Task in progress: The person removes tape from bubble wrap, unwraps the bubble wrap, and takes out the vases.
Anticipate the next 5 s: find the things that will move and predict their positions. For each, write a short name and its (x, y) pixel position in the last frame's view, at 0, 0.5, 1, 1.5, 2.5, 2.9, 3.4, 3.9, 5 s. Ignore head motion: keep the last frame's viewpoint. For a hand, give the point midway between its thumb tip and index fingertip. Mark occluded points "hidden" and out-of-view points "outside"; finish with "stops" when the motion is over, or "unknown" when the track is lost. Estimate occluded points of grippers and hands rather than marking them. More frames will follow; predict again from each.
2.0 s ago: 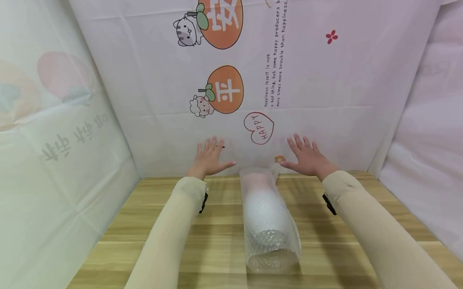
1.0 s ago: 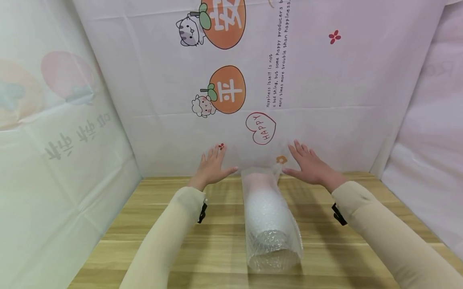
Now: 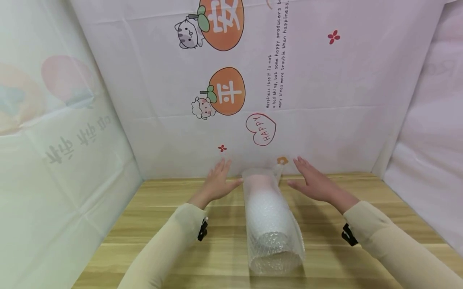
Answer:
left hand: (241, 169) (246, 178) (253, 185) (258, 191) (261, 193) stops
right hand: (296, 171) (298, 181) (295, 190) (295, 196) (291, 204) stops

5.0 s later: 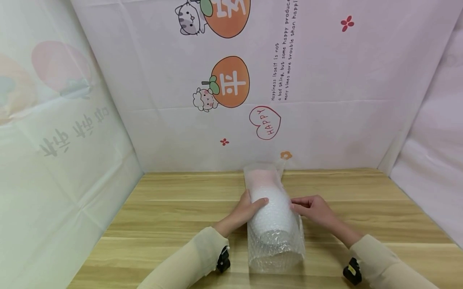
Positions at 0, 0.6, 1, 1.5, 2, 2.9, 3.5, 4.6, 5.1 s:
right hand: (295, 204) (296, 203) (297, 203) (298, 203) (298, 195) (289, 186) (287, 187) stops

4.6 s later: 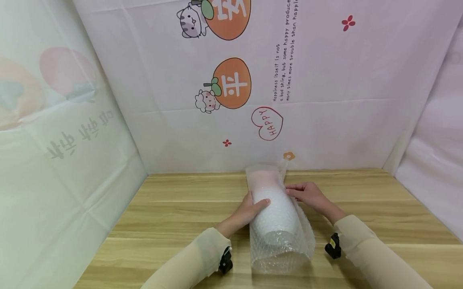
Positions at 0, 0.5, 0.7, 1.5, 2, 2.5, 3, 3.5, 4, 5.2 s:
right hand: (290, 189) (290, 190) (290, 191) (293, 195) (296, 196) (296, 193) (294, 181) (288, 179) stops

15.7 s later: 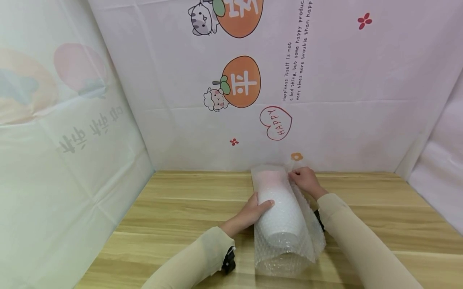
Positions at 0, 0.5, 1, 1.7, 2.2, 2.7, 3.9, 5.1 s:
right hand: (298, 178) (298, 179) (300, 180) (304, 190) (307, 194) (311, 194) (306, 204) (308, 207)

